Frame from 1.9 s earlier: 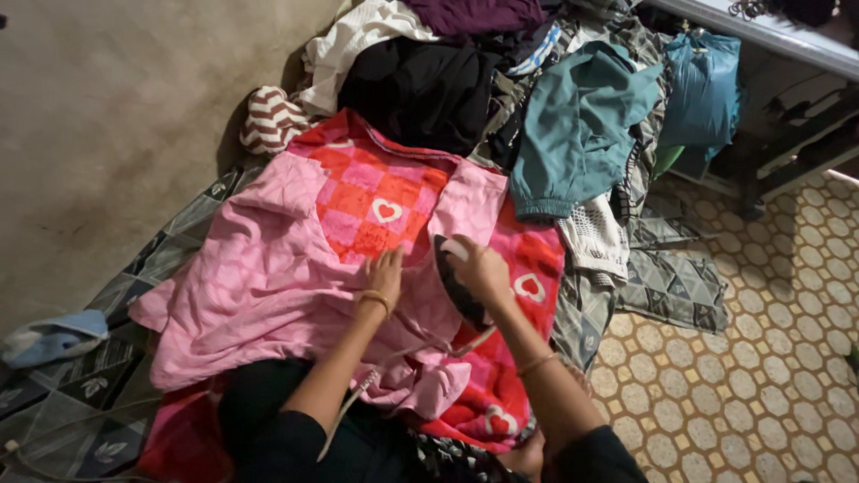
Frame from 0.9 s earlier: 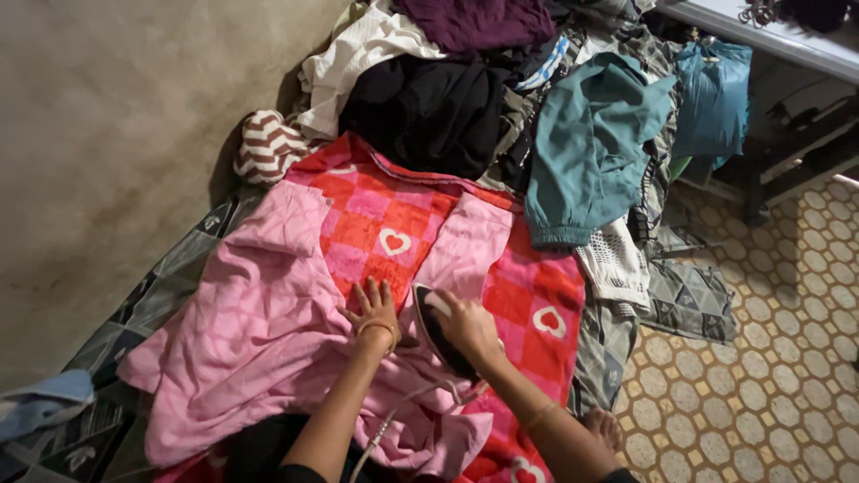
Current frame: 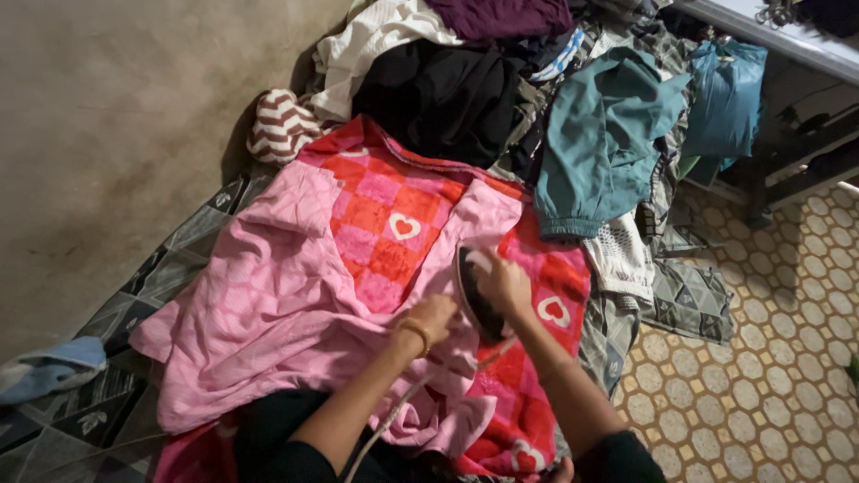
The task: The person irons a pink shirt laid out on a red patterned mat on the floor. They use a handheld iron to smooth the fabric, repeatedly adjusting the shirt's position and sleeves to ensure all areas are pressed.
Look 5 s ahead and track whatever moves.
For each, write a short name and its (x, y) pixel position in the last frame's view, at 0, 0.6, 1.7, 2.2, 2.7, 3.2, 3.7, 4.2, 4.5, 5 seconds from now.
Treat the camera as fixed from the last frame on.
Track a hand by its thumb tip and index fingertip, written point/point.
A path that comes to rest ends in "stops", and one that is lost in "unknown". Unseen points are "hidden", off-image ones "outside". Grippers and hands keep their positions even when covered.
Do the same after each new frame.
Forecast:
black and white corded iron: (481, 293) (465, 283) (490, 275) (491, 225) (499, 231) (501, 234) (498, 232) (497, 228) (483, 258) (481, 237)
left hand: (439, 329)/(439, 316) (453, 360)/(454, 358) (416, 320)/(396, 258) (405, 311)/(398, 260) (419, 317)/(397, 256) stops
right hand: (475, 270)/(475, 255) (455, 265)/(448, 247) (481, 250)/(487, 234) (489, 196)/(503, 183) (505, 194)/(522, 192) (515, 192)/(527, 191) (512, 187)/(521, 187) (511, 186)/(523, 186) (490, 219)/(505, 212) (489, 191)/(501, 191)

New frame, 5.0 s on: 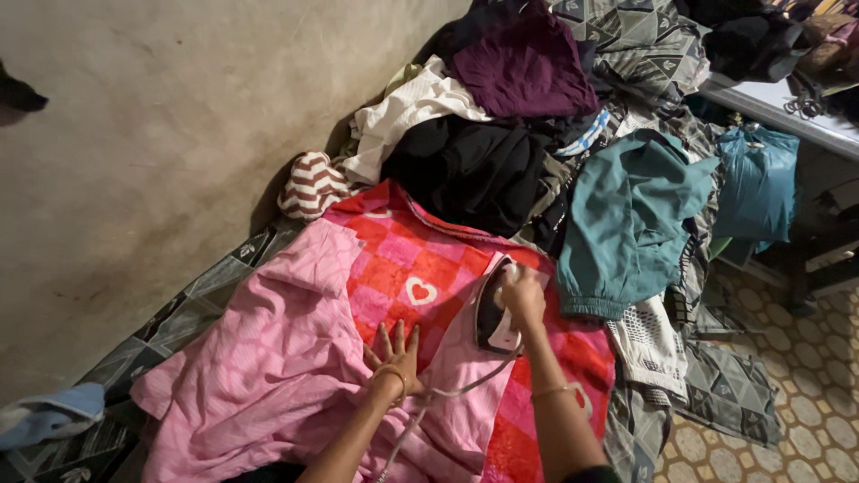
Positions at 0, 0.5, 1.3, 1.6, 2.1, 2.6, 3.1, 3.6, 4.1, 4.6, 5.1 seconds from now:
black and white corded iron: (499, 309) (499, 292) (554, 436) (586, 395) (577, 397) (580, 400) (619, 375) (542, 374) (603, 357) (594, 367) (620, 400)
pink shirt: (322, 386) (324, 376) (335, 382) (330, 373) (330, 360) (321, 358) (367, 352) (370, 360) (442, 315) (426, 330) (417, 334)
left hand: (429, 394)/(413, 322) (424, 380)/(412, 319) (420, 357)/(419, 352) (478, 399)/(473, 381) (499, 327)/(501, 323) (432, 311)/(415, 296) (488, 384)/(485, 380) (401, 285)/(409, 270) (488, 250)/(494, 215) (368, 370)/(362, 351) (405, 417)/(411, 402)
right hand: (509, 263)/(522, 261) (507, 258)/(519, 249) (551, 410)/(537, 381) (596, 370)/(610, 344) (586, 376)/(599, 350) (593, 380)/(608, 353) (635, 363)/(653, 326) (551, 365)/(559, 323) (616, 351)/(636, 318) (611, 362)/(633, 327) (635, 389)/(662, 350)

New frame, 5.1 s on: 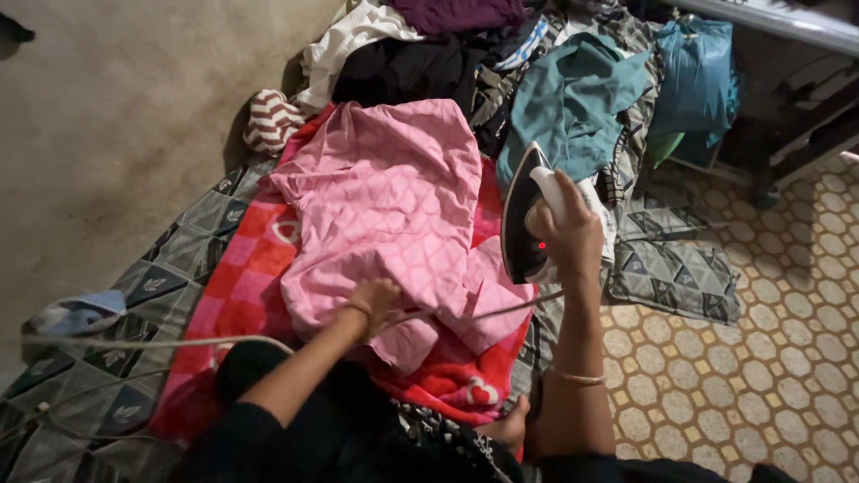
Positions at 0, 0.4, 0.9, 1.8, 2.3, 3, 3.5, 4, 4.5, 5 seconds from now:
black and white corded iron: (532, 217) (557, 224) (567, 216) (554, 201) (448, 270) (458, 289) (455, 203) (468, 252) (445, 268) (418, 213)
pink shirt: (389, 231) (386, 240) (386, 234) (407, 239) (397, 247) (406, 253) stops
left hand: (386, 300)/(391, 290) (391, 305)/(388, 300) (466, 205)/(463, 206) (533, 338)/(528, 314) (436, 339)/(438, 335) (330, 275)/(339, 253) (335, 267)/(342, 241) (342, 276)/(341, 238) (341, 267)/(338, 226) (342, 269)/(335, 222)
right hand: (541, 205)/(560, 169) (564, 208)/(582, 174) (574, 204)/(592, 170) (557, 188)/(570, 153) (435, 247)/(441, 223) (453, 268)/(456, 248) (456, 183)/(457, 165) (471, 229)/(471, 212) (444, 244)/(447, 227) (417, 190)/(421, 174)

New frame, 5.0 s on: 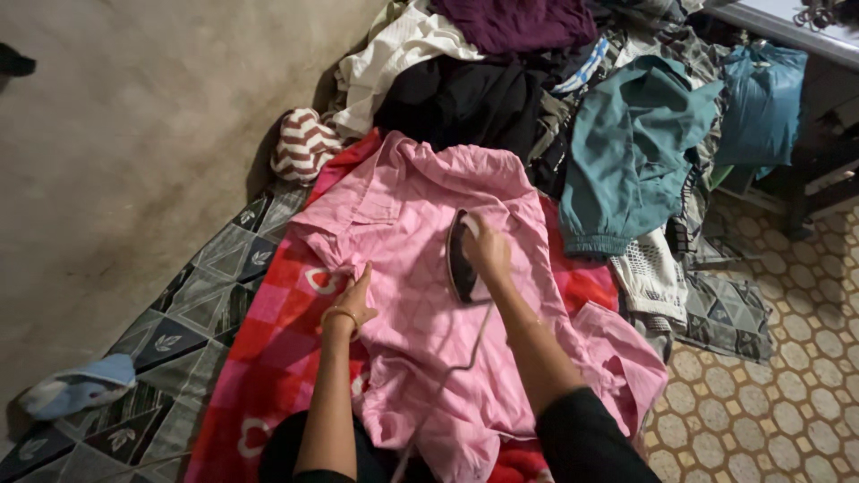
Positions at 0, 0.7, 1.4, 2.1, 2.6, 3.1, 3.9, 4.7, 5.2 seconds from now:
black and white corded iron: (466, 259) (442, 308) (446, 362) (428, 331) (453, 371) (411, 353) (424, 380) (441, 340) (452, 320)
pink shirt: (443, 293) (453, 283) (460, 281) (448, 278) stops
left hand: (374, 314)/(366, 259) (371, 329)/(367, 275) (372, 315)/(364, 265) (354, 360)/(333, 358) (362, 295)/(373, 271) (342, 296)/(351, 270) (350, 290)/(351, 269) (357, 309)/(345, 265) (358, 311)/(349, 267)
right hand: (467, 234)/(471, 215) (441, 285)/(441, 264) (436, 341)/(430, 316) (414, 311)/(405, 287) (446, 361)/(423, 340) (396, 336)/(374, 322) (415, 366)/(389, 352) (438, 313)/(440, 291) (447, 296)/(447, 272)

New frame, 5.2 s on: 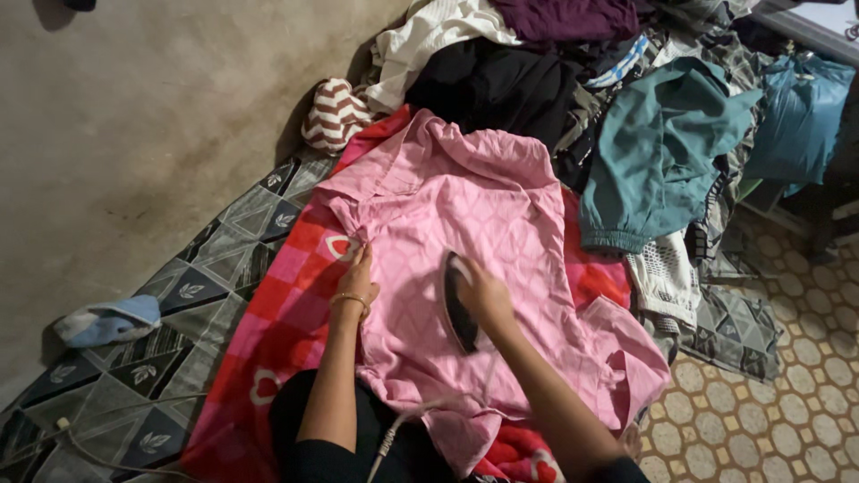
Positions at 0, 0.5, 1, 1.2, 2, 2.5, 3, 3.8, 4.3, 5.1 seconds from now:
black and white corded iron: (462, 302) (472, 264) (511, 334) (512, 299) (521, 306) (496, 306) (473, 252) (437, 245) (438, 315) (417, 315)
left hand: (370, 285)/(365, 242) (370, 286)/(367, 242) (382, 284)/(366, 242) (379, 288)/(366, 243) (371, 287)/(366, 245) (371, 286)/(367, 243) (373, 288)/(366, 245) (372, 290)/(367, 245) (369, 282)/(369, 243) (359, 253)/(353, 231)
right hand: (459, 278)/(461, 256) (475, 241)/(480, 222) (511, 310)/(517, 287) (517, 278)/(523, 257) (526, 283)/(530, 264) (501, 284)/(508, 263) (478, 227)/(483, 212) (438, 221)/(443, 203) (436, 295)/(438, 273) (412, 298)/(410, 276)

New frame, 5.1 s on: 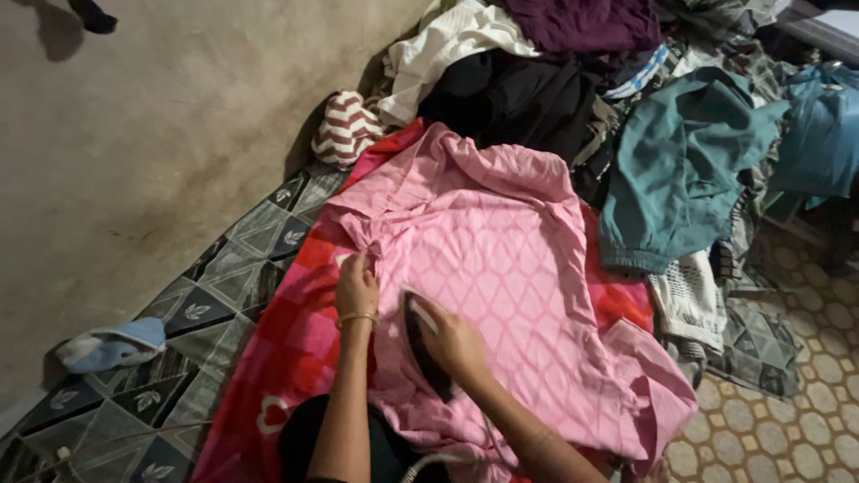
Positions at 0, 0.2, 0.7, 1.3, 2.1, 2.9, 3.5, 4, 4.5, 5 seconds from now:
black and white corded iron: (428, 342) (406, 289) (473, 373) (479, 305) (520, 302) (542, 295) (623, 369) (649, 343) (588, 352) (571, 362)
pink shirt: (479, 284) (480, 283) (482, 287) (482, 289) (475, 291) (470, 292) (462, 295) (477, 296) (515, 348) (516, 360)
left hand: (369, 272)/(363, 250) (362, 267)/(357, 249) (393, 296)/(362, 262) (386, 298)/(365, 256) (384, 299)/(371, 255) (384, 290)/(372, 247) (404, 304)/(394, 288) (545, 431)/(551, 419) (460, 366)/(454, 361) (435, 350)/(428, 335)
right hand: (423, 324)/(421, 300) (402, 266)/(401, 244) (472, 351)/(473, 324) (482, 285)/(485, 258) (525, 278)/(527, 254) (548, 265)/(555, 245) (630, 336)/(630, 309) (661, 308)/(676, 279) (582, 313)/(590, 283) (566, 326)/(570, 299)

